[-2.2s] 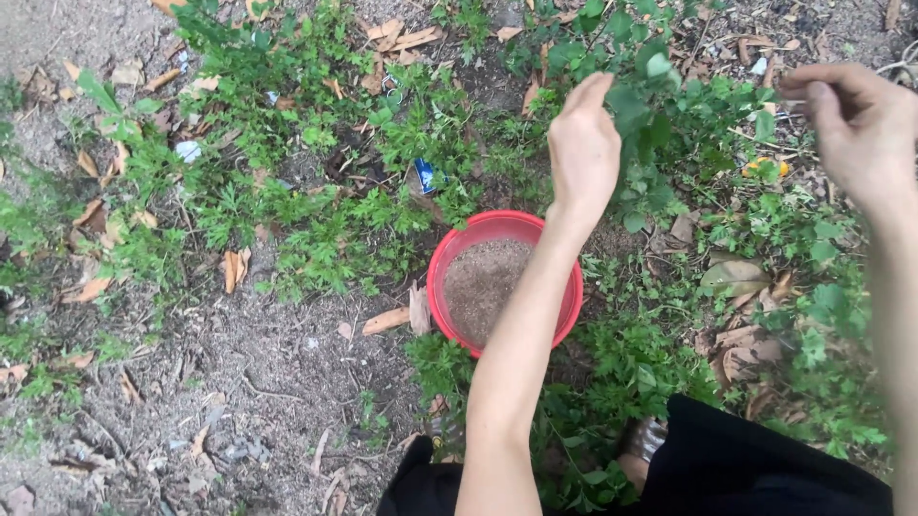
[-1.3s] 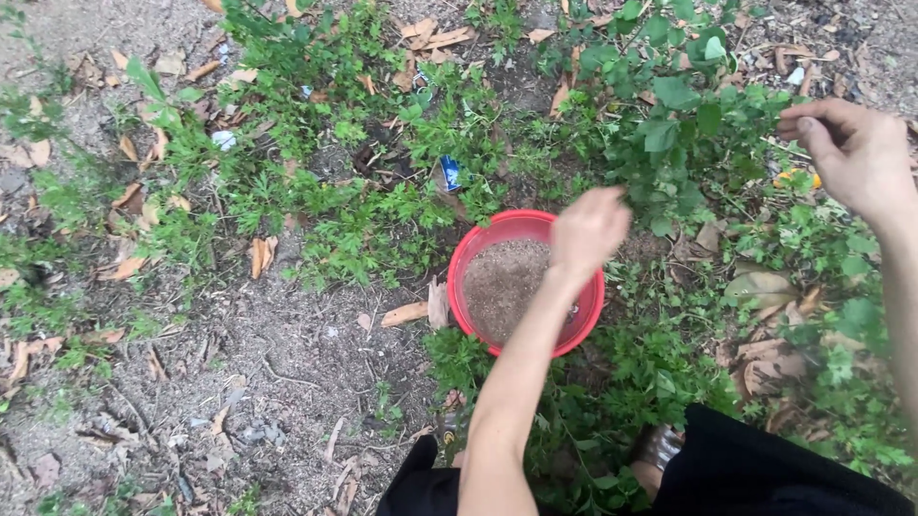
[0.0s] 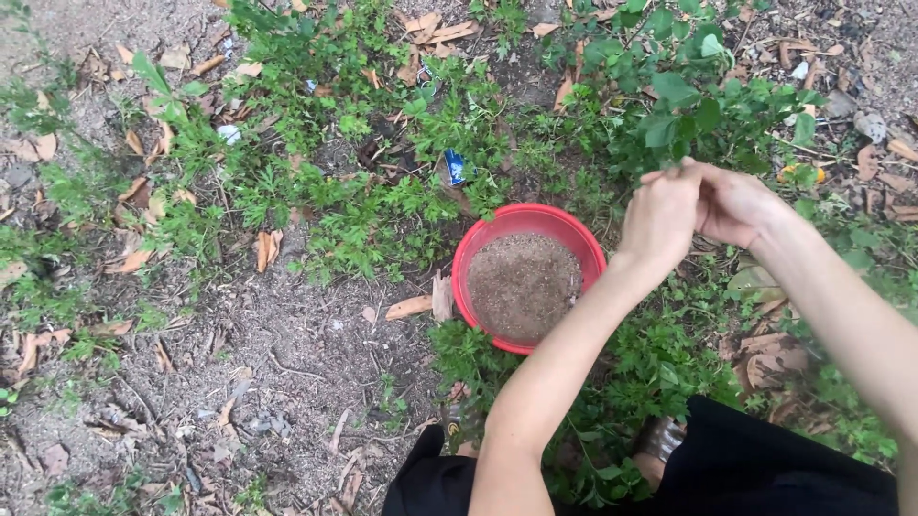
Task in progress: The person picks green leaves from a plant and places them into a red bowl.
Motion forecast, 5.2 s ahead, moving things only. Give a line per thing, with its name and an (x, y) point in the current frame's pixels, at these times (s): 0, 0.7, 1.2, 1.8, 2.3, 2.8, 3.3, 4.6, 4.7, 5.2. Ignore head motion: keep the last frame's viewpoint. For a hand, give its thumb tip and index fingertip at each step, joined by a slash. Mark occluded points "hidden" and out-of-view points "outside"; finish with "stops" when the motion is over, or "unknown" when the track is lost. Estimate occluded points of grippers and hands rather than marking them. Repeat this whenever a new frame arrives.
handful of brown soil: hidden (602, 200) (605, 205) (609, 206) (614, 211) (608, 213) (602, 214) (646, 204) (648, 199) (644, 206)
left hand: (690, 173)/(691, 183) (622, 192)/(626, 182) (622, 197)/(626, 186) (628, 200)/(630, 188) (633, 205)/(636, 193) (621, 210)/(625, 196) (613, 209)/(618, 195) (619, 176)/(652, 177) (619, 176)/(650, 177) (633, 183)/(649, 181)
right hand: (690, 156)/(665, 172) (856, 66)/(828, 52) (723, 74)/(700, 67) (886, 57)/(855, 54) (820, 91)/(792, 81) (726, 87)/(700, 79) (808, 63)/(779, 56) (666, 198)/(658, 186) (700, 165)/(693, 158) (892, 49)/(883, 47)

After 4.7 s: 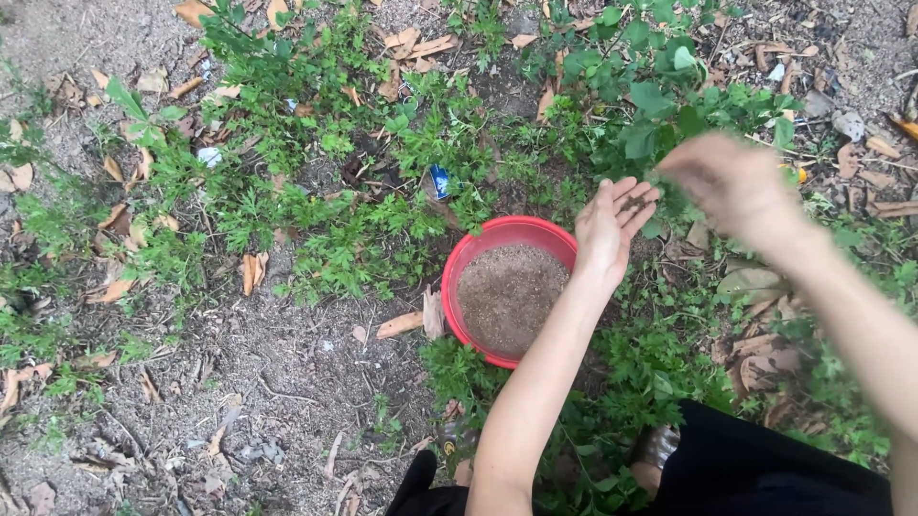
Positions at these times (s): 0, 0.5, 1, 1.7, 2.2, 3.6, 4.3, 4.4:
handful of brown soil: (631, 205) (627, 212) (612, 209) hidden hidden hidden hidden hidden
left hand: (602, 183)/(632, 182) (615, 189)/(631, 186) (601, 193)/(608, 185) (573, 199)/(575, 187) (569, 182)/(568, 165) (808, 68)/(812, 80) (634, 34)/(648, 30) (598, 77)/(613, 65)
right hand: (680, 172)/(673, 165) (860, 51)/(852, 50) (774, 74)/(759, 66) (701, 77)/(694, 76) (702, 116)/(683, 108) (799, 152)/(787, 153) (786, 163)/(769, 161) (778, 160)/(763, 158)

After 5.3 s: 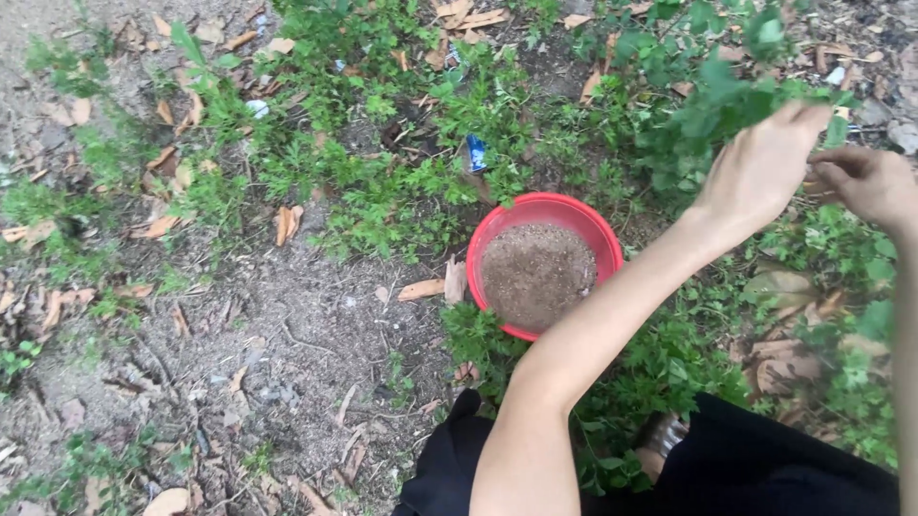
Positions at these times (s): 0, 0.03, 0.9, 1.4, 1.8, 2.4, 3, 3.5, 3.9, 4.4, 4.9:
left hand: (788, 151)/(809, 126) (798, 145)/(826, 109) (703, 194)/(714, 194) (589, 264)/(586, 259) (604, 244)/(605, 249) (712, 92)/(738, 68) (840, 81)/(890, 42) (900, 151)/outside outside (826, 103)/(854, 69) (698, 102)/(726, 68)
right hand: (820, 165)/(810, 163) (820, 166)/(811, 165) (826, 188)/(818, 179) (817, 194)/(809, 186) (815, 185)/(809, 179) (816, 174)/(806, 165) (816, 183)/(813, 177) (827, 172)/(823, 160) (816, 197)/(813, 177) (818, 200)/(821, 193) (809, 189)/(804, 178)

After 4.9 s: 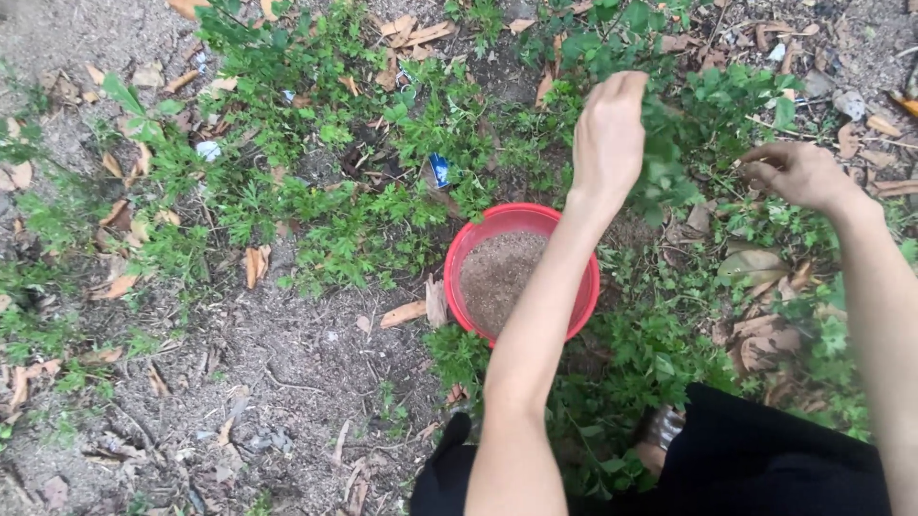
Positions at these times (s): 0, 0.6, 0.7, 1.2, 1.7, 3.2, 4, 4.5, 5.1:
left hand: (627, 103)/(649, 68) (686, 121)/(707, 89) (724, 129)/(746, 95) (573, 212)/(583, 209) (548, 266)/(549, 264) (607, 158)/(611, 145) (554, 151)/(549, 136) (595, 147)/(593, 136) (650, 153)/(657, 131)
right hand: (749, 171)/(743, 160) (738, 172)/(734, 162) (741, 172)/(737, 162) (746, 175)/(739, 165) (742, 183)/(738, 171) (902, 28)/(862, 29) (692, 119)/(653, 117) (857, 66)/(825, 69) (708, 133)/(685, 152)

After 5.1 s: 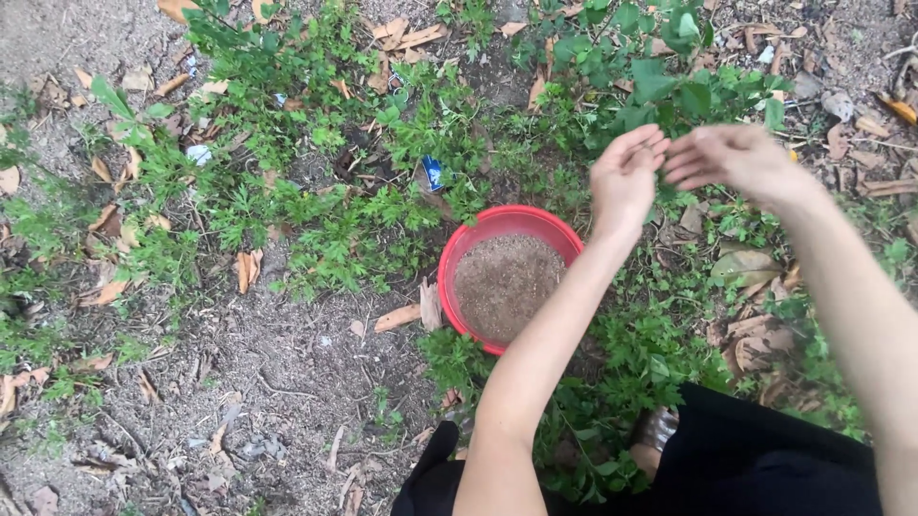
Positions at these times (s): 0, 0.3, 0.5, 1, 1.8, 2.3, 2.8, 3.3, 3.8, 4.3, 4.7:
left hand: (646, 146)/(653, 124) (691, 135)/(696, 118) (671, 128)/(682, 116) (627, 142)/(636, 133) (571, 128)/(557, 119) (601, 133)/(595, 123) (622, 152)/(619, 141) (604, 149)/(602, 135) (596, 152)/(587, 135) (623, 158)/(612, 141) (600, 160)/(594, 146)
right hand: (705, 126)/(682, 145) (682, 136)/(654, 156) (708, 114)/(688, 120) (809, 67)/(789, 61) (682, 97)/(661, 88) (842, 19)/(836, 13) (803, 63)/(792, 45) (709, 74)/(689, 71) (766, 51)/(745, 47) (849, 59)/(822, 50) (693, 82)/(680, 83)

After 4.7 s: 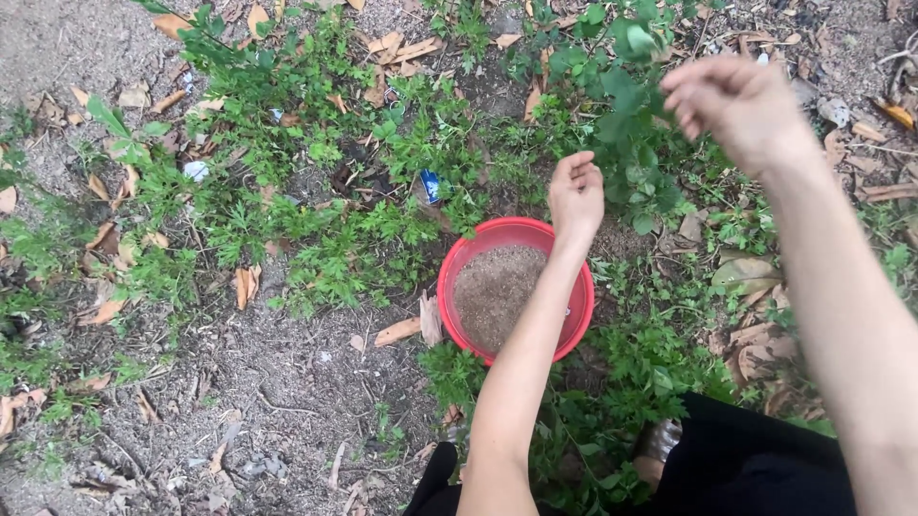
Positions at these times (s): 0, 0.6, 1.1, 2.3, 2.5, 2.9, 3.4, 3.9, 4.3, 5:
left hand: (595, 170)/(589, 155) (599, 173)/(594, 156) (604, 172)/(602, 159) (616, 177)/(618, 167) (616, 177)/(618, 168) (607, 181)/(609, 171) (614, 179)/(617, 169) (594, 186)/(598, 175) (561, 236)/(559, 230) (562, 222)/(567, 226)
right hand: (682, 93)/(669, 94) (764, 57)/(739, 63) (852, 52)/(826, 44) (815, 61)/(790, 63) (868, 24)/(839, 14) (778, 41)/(742, 33) (855, 51)/(832, 36) (654, 115)/(639, 76) (782, 80)/(757, 76) (781, 90)/(758, 92)

